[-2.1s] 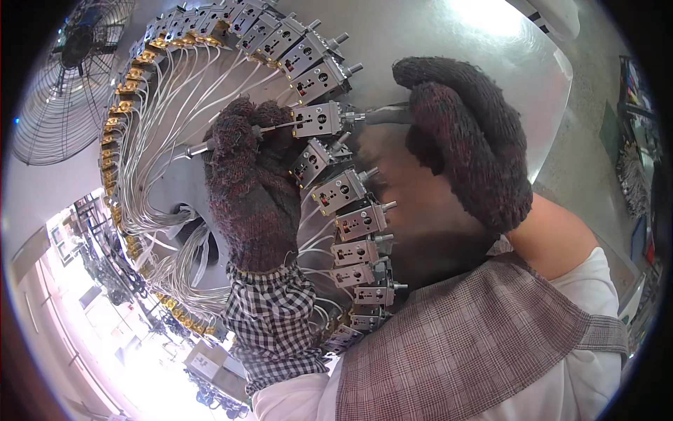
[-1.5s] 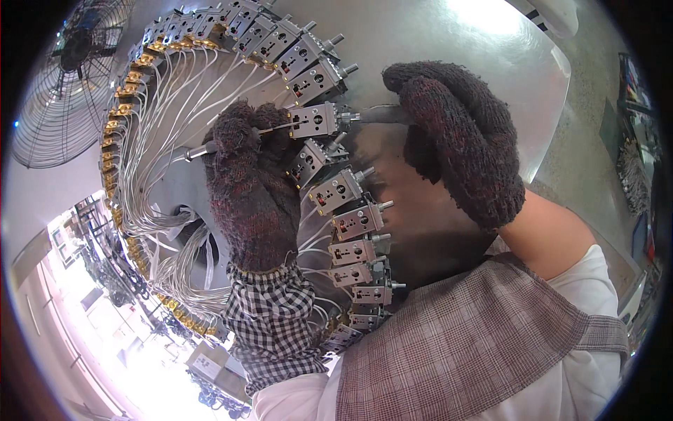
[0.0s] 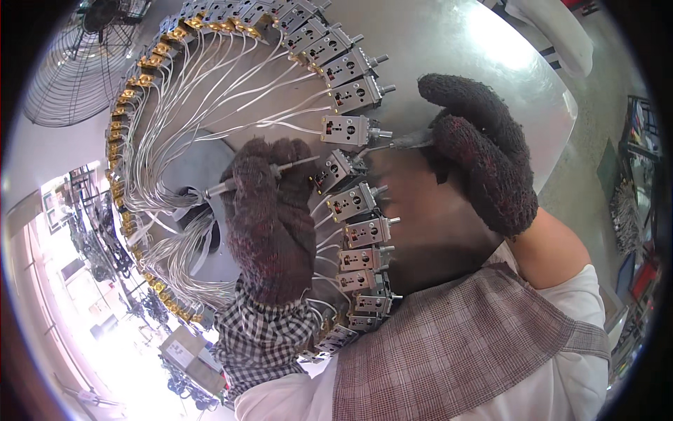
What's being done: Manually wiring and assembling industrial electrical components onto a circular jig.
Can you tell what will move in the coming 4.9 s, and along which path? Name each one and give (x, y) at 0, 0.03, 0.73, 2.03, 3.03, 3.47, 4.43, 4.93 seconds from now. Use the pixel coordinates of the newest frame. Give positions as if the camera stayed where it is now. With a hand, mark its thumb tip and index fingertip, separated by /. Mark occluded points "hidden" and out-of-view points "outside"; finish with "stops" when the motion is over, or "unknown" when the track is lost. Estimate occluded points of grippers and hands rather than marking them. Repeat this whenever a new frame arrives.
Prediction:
slim screwdriver with silver end cap: (256, 176) (255, 182) (266, 198) (278, 202) stops
screwdriver with gray wrapped handle: (414, 140) (414, 140) (399, 139) (410, 136) (413, 137) stops
left hand: (245, 175)/(258, 147) (243, 180)/(256, 152) (257, 198)/(274, 170) (278, 188)/(292, 169) (272, 219)/(282, 180) (268, 204)/(282, 179) (264, 239)/(271, 196) (280, 227)/(288, 184)
right hand: (447, 123)/(432, 89) (446, 123)/(430, 90) (424, 117)/(405, 84) (419, 92)/(403, 84) (427, 95)/(410, 83) (432, 106)/(412, 80) (428, 102)/(411, 94) (428, 103)/(411, 92)

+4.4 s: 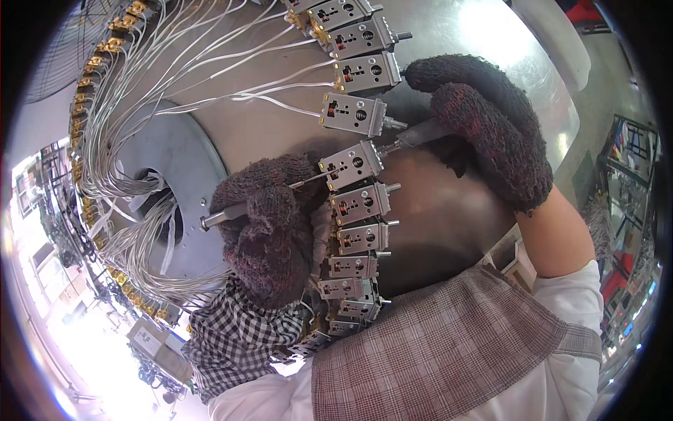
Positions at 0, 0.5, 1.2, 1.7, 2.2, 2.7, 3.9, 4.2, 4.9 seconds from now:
slim screwdriver with silver end cap: (259, 201) (259, 201) (258, 198) (260, 202) (260, 196) (258, 198) (248, 232) (245, 224) (247, 221)
screwdriver with gray wrapped handle: (423, 134) (423, 134) (423, 134) (424, 138) (425, 136) (424, 138) (415, 180) (412, 181) (412, 172)
left hand: (240, 240)/(249, 188) (260, 228)/(272, 175) (259, 218)/(268, 180) (258, 211)/(271, 181) (258, 206)/(269, 180) (248, 234)/(261, 172) (239, 251)/(251, 210) (238, 236)/(248, 200) (251, 241)/(258, 201)
right hand: (445, 96)/(421, 84) (445, 97)/(421, 81) (454, 99)/(427, 82) (452, 107)/(423, 96) (451, 99)/(426, 83) (457, 110)/(431, 75) (456, 160)/(432, 122) (450, 167)/(428, 126) (442, 146)/(419, 123)

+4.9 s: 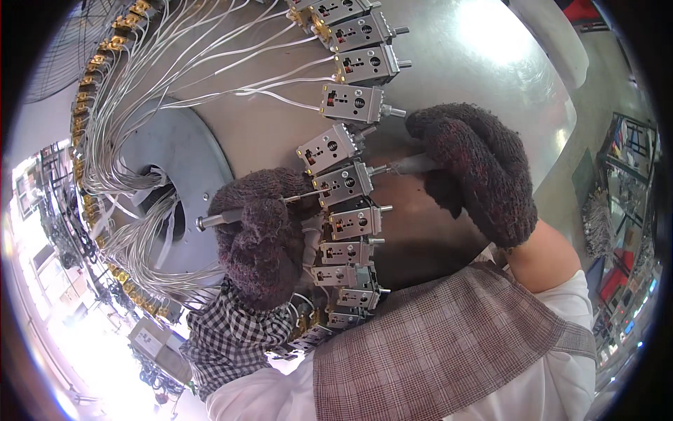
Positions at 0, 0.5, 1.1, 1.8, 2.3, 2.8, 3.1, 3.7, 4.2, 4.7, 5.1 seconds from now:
slim screwdriver with silver end cap: (253, 210) (258, 210) (255, 212) (256, 208) (255, 216) (260, 222) (258, 213) (255, 207) (254, 213) (259, 223) (260, 218)
screwdriver with gray wrapped handle: (414, 164) (412, 163) (411, 158) (411, 158) (424, 159) (421, 201) (418, 204) (415, 203) (415, 201) (413, 195) (414, 190)
circular jig with wired metal components: (221, 158) (221, 158) (221, 158) (221, 158) (221, 158) (221, 158) (234, 178) (232, 181) (230, 187) stops
left hand: (258, 231)/(264, 191) (260, 222)/(269, 189) (258, 226)/(265, 190) (253, 228)/(268, 183) (254, 225)/(266, 198) (264, 234)/(268, 199) (251, 217)/(252, 188) (248, 207)/(259, 185) (241, 208)/(258, 183) (267, 222)/(271, 190) (264, 215)/(276, 185)
right hand: (443, 138)/(420, 117) (440, 136)/(420, 120) (443, 131)/(418, 111) (440, 123)/(417, 115) (459, 150)/(436, 115) (457, 197)/(442, 157) (452, 201)/(437, 162) (446, 202)/(435, 159) (465, 182)/(440, 158) (449, 173)/(426, 169) (449, 168)/(424, 163)

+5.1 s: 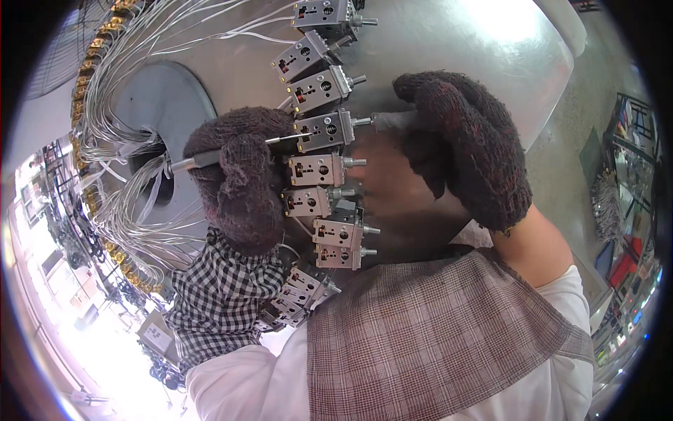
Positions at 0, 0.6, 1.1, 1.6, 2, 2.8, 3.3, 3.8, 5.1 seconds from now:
slim screwdriver with silver end cap: (231, 153) (230, 148) (227, 151) (232, 154) (227, 147) (240, 62) (233, 4) (217, 49) (234, 65)
screwdriver with gray wrapped handle: (399, 121) (402, 122) (398, 123) (403, 120) (399, 121) (381, 18) outside outside (395, 7)
circular jig with wired metal components: (203, 126) (203, 126) (203, 126) (203, 126) (203, 126) (204, 100) (187, 64) (198, 49) (198, 49)
left hand: (234, 146)/(250, 121) (233, 149)/(239, 116) (220, 144)/(232, 120) (229, 159)/(238, 119) (202, 156)/(227, 125) (250, 42)/(258, 34) outside (215, 39)/(231, 23) (228, 67)/(239, 43)
right hand: (432, 90)/(409, 95) (448, 102)/(417, 81) (444, 93)/(413, 85) (436, 121)/(410, 99) (442, 87)/(409, 87) (429, 9)/(393, 5) outside outside outside

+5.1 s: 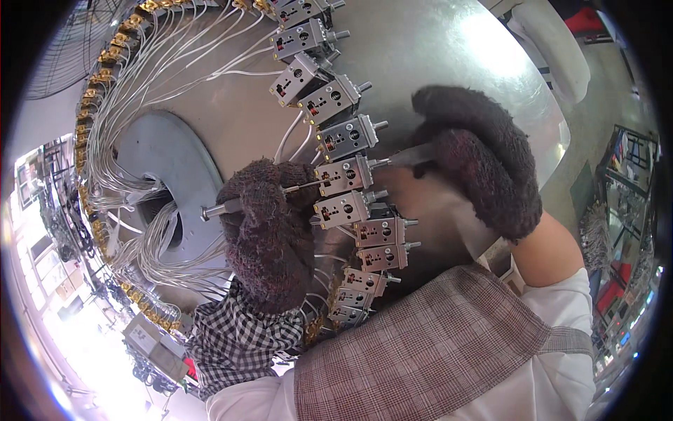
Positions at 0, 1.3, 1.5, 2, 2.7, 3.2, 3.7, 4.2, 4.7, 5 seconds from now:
slim screwdriver with silver end cap: (258, 198) (254, 201) (254, 201) (253, 202) (251, 201) (249, 203) (249, 234) (254, 227) stops
screwdriver with gray wrapped handle: (414, 156) (411, 160) (411, 157) (407, 154) (406, 157) (405, 157) (410, 188) (403, 190) stops
left hand: (253, 204)/(258, 166) (247, 198)/(253, 179) (245, 208)/(252, 173) (250, 202)/(255, 177) (241, 208)/(249, 172) (238, 209)/(251, 174) (239, 243)/(251, 209) (247, 240)/(257, 201) (245, 235)/(259, 203) (240, 238)/(259, 206)
right hand: (453, 131)/(428, 107) (442, 144)/(419, 114) (448, 136)/(426, 108) (444, 145)/(423, 100) (435, 128)/(415, 109) (441, 152)/(423, 101) (442, 181)/(429, 131) (439, 183)/(423, 133) (434, 178)/(419, 139) (432, 182)/(418, 143)

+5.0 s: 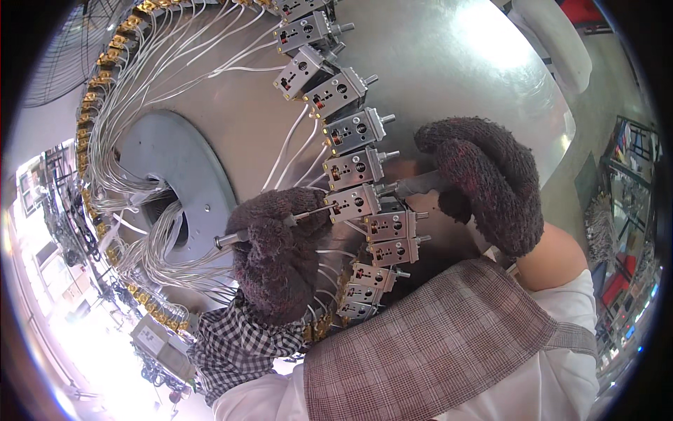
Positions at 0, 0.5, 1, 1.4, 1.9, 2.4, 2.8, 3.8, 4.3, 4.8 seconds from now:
screwdriver with gray wrapped handle: (421, 183) (419, 180) (420, 179) (416, 182) (415, 181) (414, 184) (411, 184) (409, 180) (454, 192) (442, 208)
left hand: (256, 236)/(275, 203) (262, 236)/(279, 205) (261, 237)/(277, 205) (258, 235)/(275, 206) (261, 237)/(271, 204) (255, 231)/(273, 202) (256, 231)/(271, 201) (253, 229)/(264, 191) (254, 243)/(270, 204) (269, 241)/(293, 208)
right hand: (450, 176)/(435, 137) (450, 146)/(427, 133) (451, 153)/(428, 133) (449, 173)/(429, 130) (442, 165)/(424, 141) (449, 175)/(432, 127) (449, 169)/(429, 121) (447, 153)/(426, 120) (498, 180)/(474, 140) (483, 201)/(468, 159)

